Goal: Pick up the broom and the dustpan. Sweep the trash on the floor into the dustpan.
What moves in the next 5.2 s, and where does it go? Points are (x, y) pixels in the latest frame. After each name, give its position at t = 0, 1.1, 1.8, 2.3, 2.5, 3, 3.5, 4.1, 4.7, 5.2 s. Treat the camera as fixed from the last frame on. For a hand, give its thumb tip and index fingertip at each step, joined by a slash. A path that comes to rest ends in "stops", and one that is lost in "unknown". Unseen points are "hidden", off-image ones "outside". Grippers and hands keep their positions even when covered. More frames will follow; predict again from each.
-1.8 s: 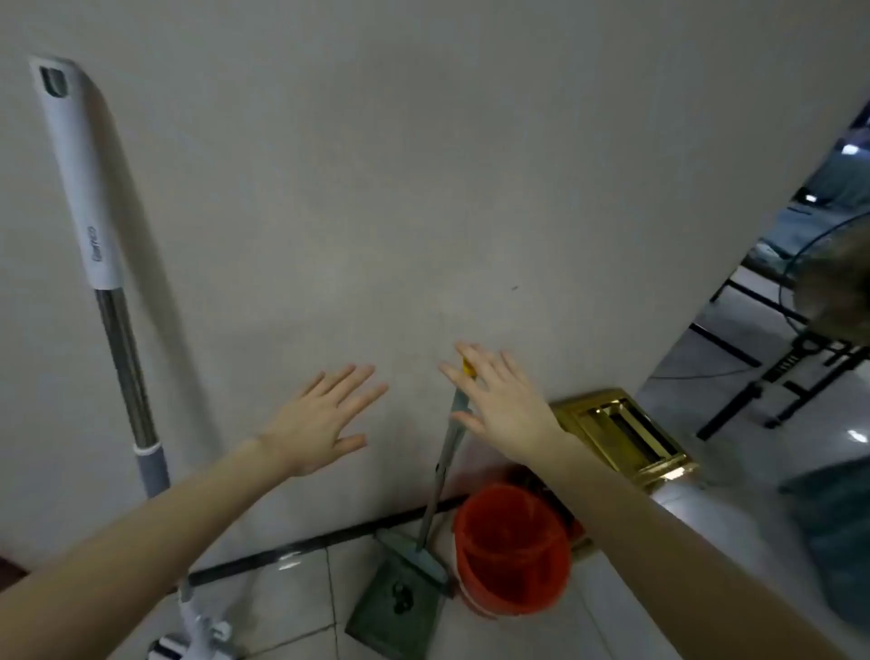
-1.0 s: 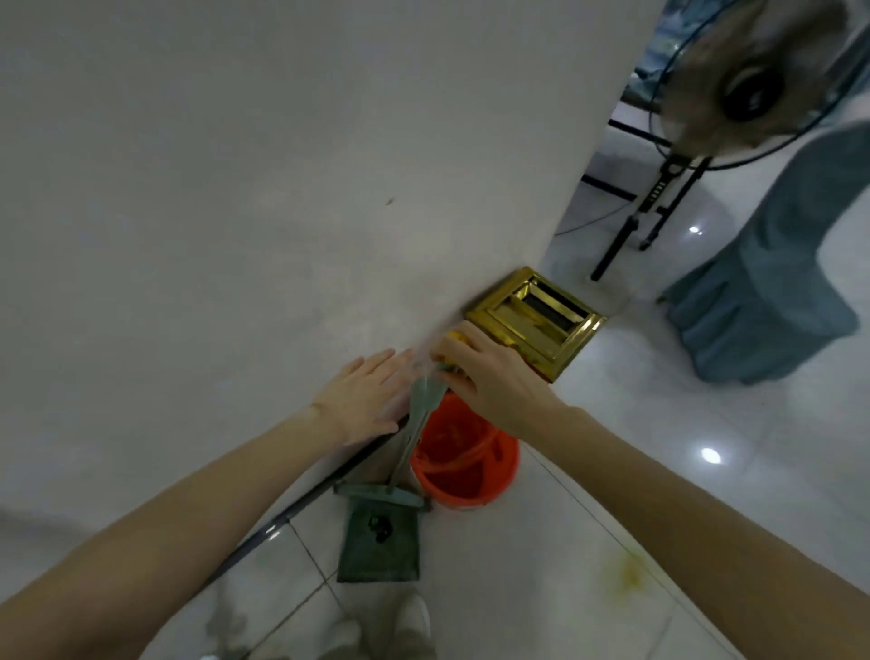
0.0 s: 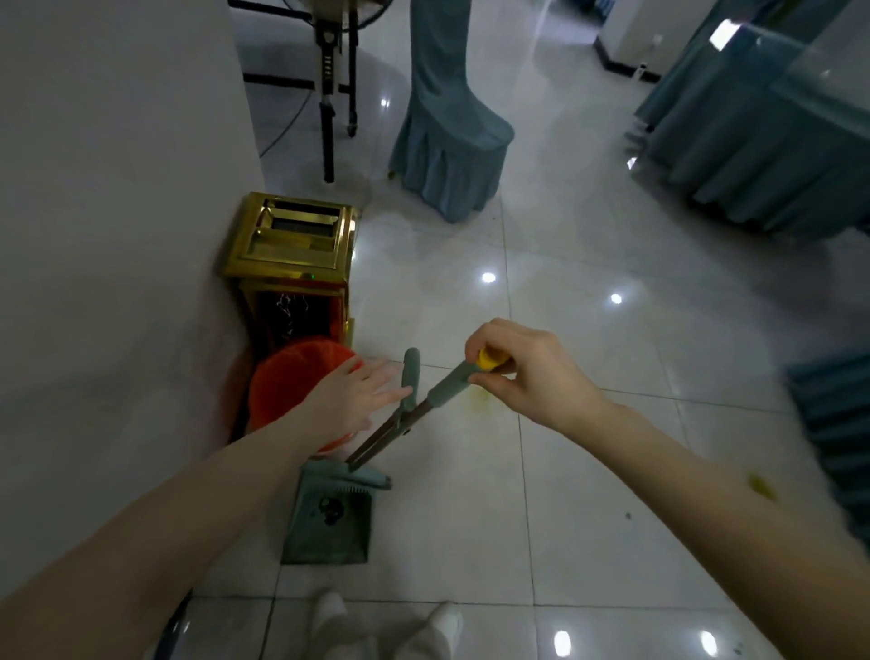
green broom with yellow-tipped handle: (404, 423) (482, 483) (533, 518) (687, 621) outside outside (756, 580) outside outside outside
green long-handled dustpan: (330, 510) (319, 568) (333, 557) (475, 521) (532, 511) (587, 526) (595, 529) (604, 518) (674, 549) (721, 579)
left hand: (374, 423)/(408, 381) (459, 474)/(457, 451) (475, 496)/(508, 493) (507, 477)/(555, 467) (566, 488)/(617, 484) (685, 492)/(733, 489) (737, 483)/(733, 472) (749, 480)/(746, 473) outside/(851, 509) outside
right hand: (473, 378)/(473, 362) (574, 451)/(556, 439) (647, 513)/(629, 487) outside/(868, 659) outside outside (807, 659)/(794, 656) outside outside outside

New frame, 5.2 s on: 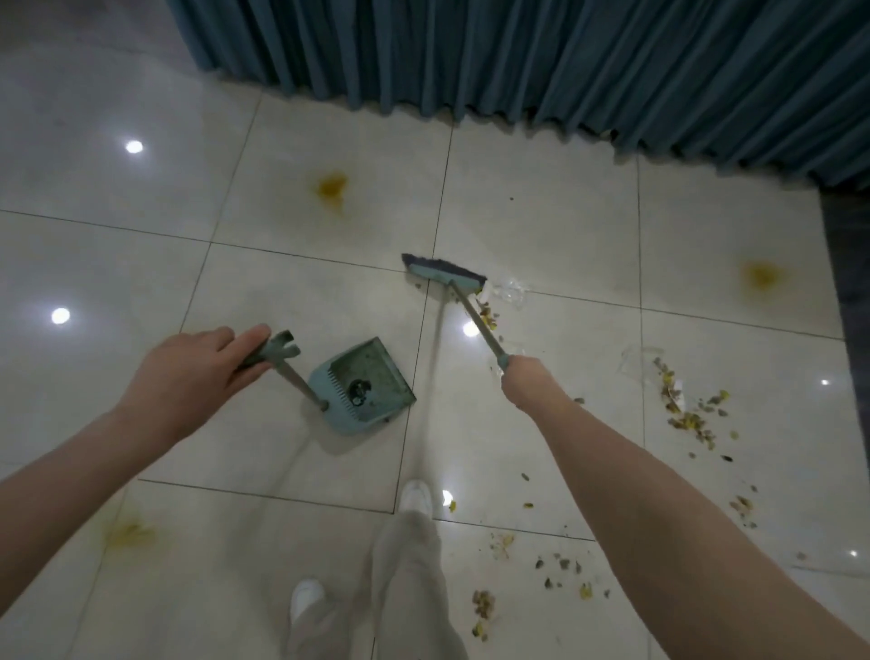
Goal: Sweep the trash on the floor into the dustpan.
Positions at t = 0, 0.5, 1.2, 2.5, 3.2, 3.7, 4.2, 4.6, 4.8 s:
green broom with yellow-tipped handle: (477, 321) (507, 424) (554, 308) (529, 306) (563, 180) (551, 290) (506, 479) (563, 487) (622, 448)
green long-handled dustpan: (357, 389) (362, 405) (392, 374) (337, 349) (463, 188) (432, 240) (358, 387) (378, 427) (419, 418)
food scraps and plastic wrappers: (495, 306) (500, 333) (465, 409) (465, 409) (465, 409) (465, 409) (459, 416) (475, 431) (475, 431)
left hand: (267, 366)/(257, 342) (268, 357)/(268, 324) (294, 318)/(287, 293) (261, 258)/(261, 232) (403, 160)/(394, 152) (391, 183)/(385, 174) (323, 295)/(329, 270) (349, 318)/(359, 291) (389, 304)/(402, 275)
right hand: (513, 371)/(507, 368) (578, 496)/(567, 479) (582, 359)/(578, 360) (565, 374)/(564, 378) (581, 225)/(575, 227) (595, 351)/(583, 344) (563, 588)/(554, 567) (615, 619)/(610, 596) (655, 549)/(648, 538)

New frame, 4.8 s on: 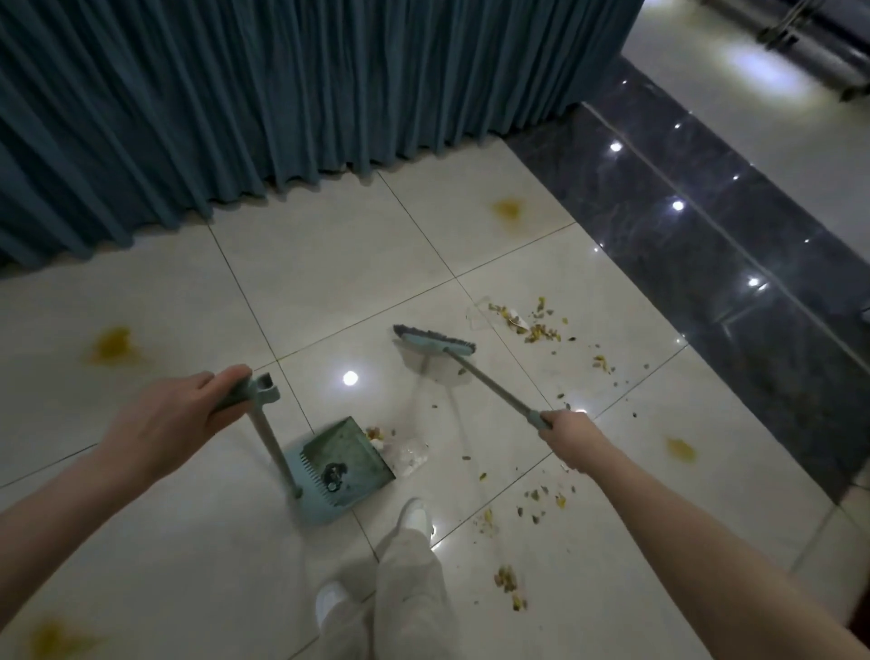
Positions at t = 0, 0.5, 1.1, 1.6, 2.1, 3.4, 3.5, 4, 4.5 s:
green broom with yellow-tipped handle: (487, 381) (499, 397) (521, 499) (570, 334) (585, 281) (589, 342) (612, 318) (665, 254) (639, 279)
green long-handled dustpan: (334, 471) (386, 395) (373, 466) (450, 386) (509, 283) (457, 324) (481, 307) (570, 251) (585, 244)
left hand: (245, 405)/(241, 375) (323, 363)/(314, 344) (307, 379)/(306, 354) (383, 307)/(385, 283) (464, 249)/(448, 240) (419, 246)/(429, 224) (442, 235)/(449, 216) (538, 211)/(534, 199) (548, 208)/(540, 199)
right hand: (544, 427)/(539, 424) (546, 451)/(531, 446) (598, 566)/(583, 551) (610, 379)/(604, 386) (608, 311)/(601, 314) (641, 394)/(629, 401) (653, 365)/(642, 374) (679, 285)/(675, 296) (659, 320)/(649, 314)

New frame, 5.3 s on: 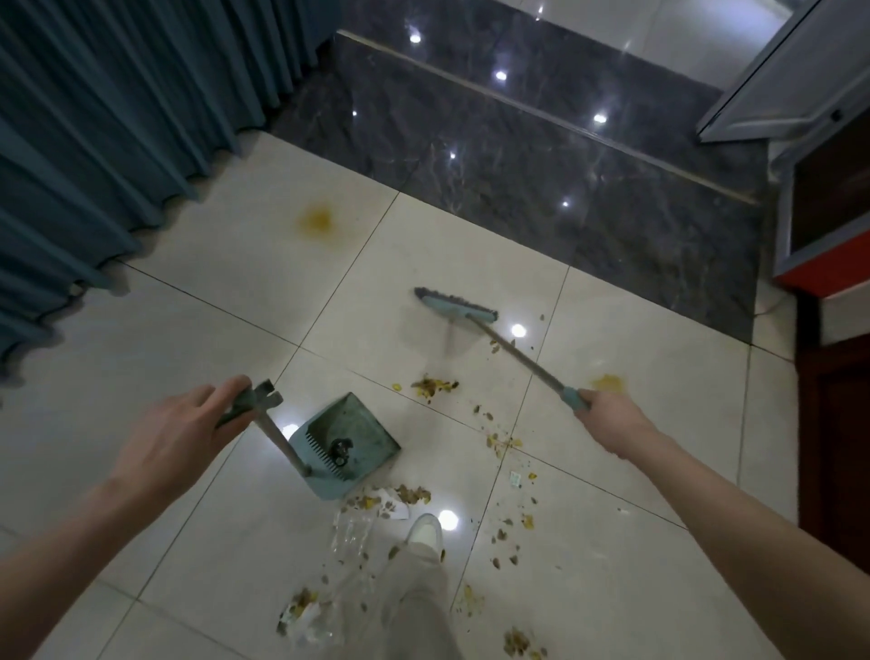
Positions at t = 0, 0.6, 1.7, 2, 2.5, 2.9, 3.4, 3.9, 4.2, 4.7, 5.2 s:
green broom with yellow-tipped handle: (514, 351) (542, 404) (635, 398) (615, 382) (593, 486) outside outside outside outside outside outside
green long-handled dustpan: (340, 446) (366, 446) (484, 487) (507, 427) (479, 481) (412, 648) outside outside outside outside outside
left hand: (244, 422)/(242, 390) (264, 429)/(263, 396) (373, 424)/(373, 383) (416, 387)/(412, 355) (421, 438)/(411, 399) (328, 578)/(334, 543) (316, 659)/(321, 608) (414, 611)/(419, 562) outside/(446, 623) outside outside
right hand: (577, 399)/(577, 405) (588, 468)/(577, 461) (667, 455)/(660, 462) (643, 427)/(638, 430) (635, 578)/(618, 555) outside outside outside outside outside outside

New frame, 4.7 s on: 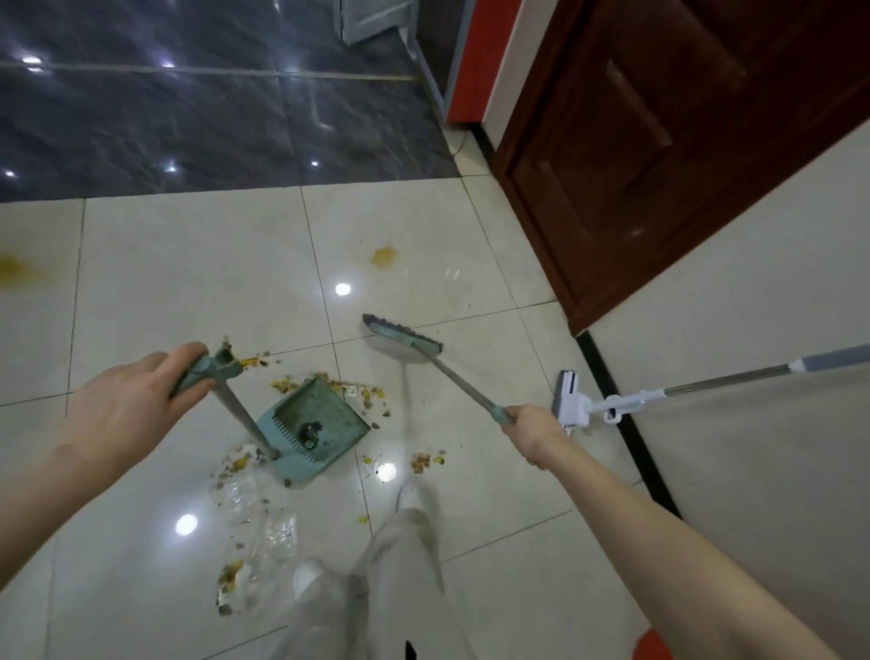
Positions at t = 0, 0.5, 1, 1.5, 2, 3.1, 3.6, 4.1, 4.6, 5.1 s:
green broom with yellow-tipped handle: (457, 378) (540, 302) (516, 342) (398, 478) (401, 490) (337, 541) (420, 402) (423, 284) (381, 166) (372, 156)
green long-handled dustpan: (310, 431) (400, 363) (390, 370) (290, 531) (242, 659) (276, 657) (332, 573) (388, 409) (319, 233) (301, 172)
food scraps and plastic wrappers: (252, 510) (252, 510) (252, 510) (252, 510) (252, 532) (248, 541) (263, 453) stops
left hand: (209, 386)/(199, 356) (300, 358)/(292, 329) (302, 372)/(287, 347) (148, 556)/(126, 520) outside/(72, 652) outside (216, 641)/(184, 622) (239, 443)/(207, 424) (220, 246)/(197, 224) (230, 182)/(207, 169)
right hand: (503, 418)/(500, 418) (558, 326)/(558, 336) (547, 379)/(547, 383) (442, 514)/(439, 527) (468, 502)/(472, 507) (381, 559)/(372, 564) (478, 408)/(477, 410) (469, 290)/(466, 294) (418, 177)/(418, 189) (407, 169)/(404, 180)

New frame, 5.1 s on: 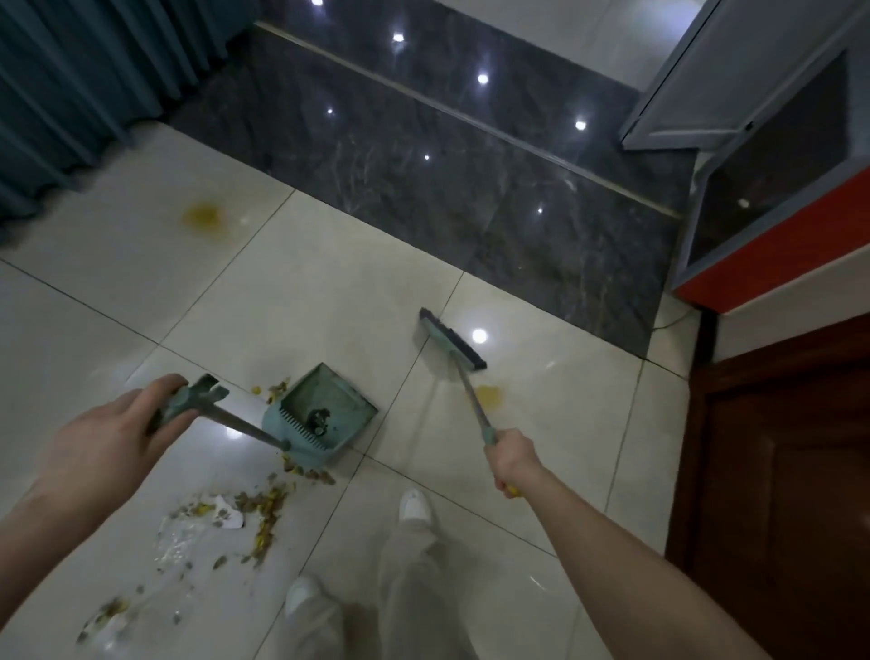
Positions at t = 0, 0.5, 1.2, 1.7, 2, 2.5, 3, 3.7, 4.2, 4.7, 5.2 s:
green broom with yellow-tipped handle: (470, 392) (354, 472) (192, 605) (194, 422) (191, 477) outside outside outside outside outside (102, 638)
green long-handled dustpan: (318, 416) (275, 516) outside outside outside outside outside outside outside outside outside
food scraps and plastic wrappers: (224, 520) (224, 520) outside outside outside outside outside outside outside outside outside
left hand: (186, 420)/(178, 386) (72, 577)/(56, 535) outside outside outside outside outside outside outside outside outside
right hand: (495, 446)/(488, 446) (395, 511)/(392, 522) (289, 563)/(290, 572) (247, 422)/(243, 436) (249, 485)/(241, 499) outside outside outside outside outside (187, 629)/(194, 613)

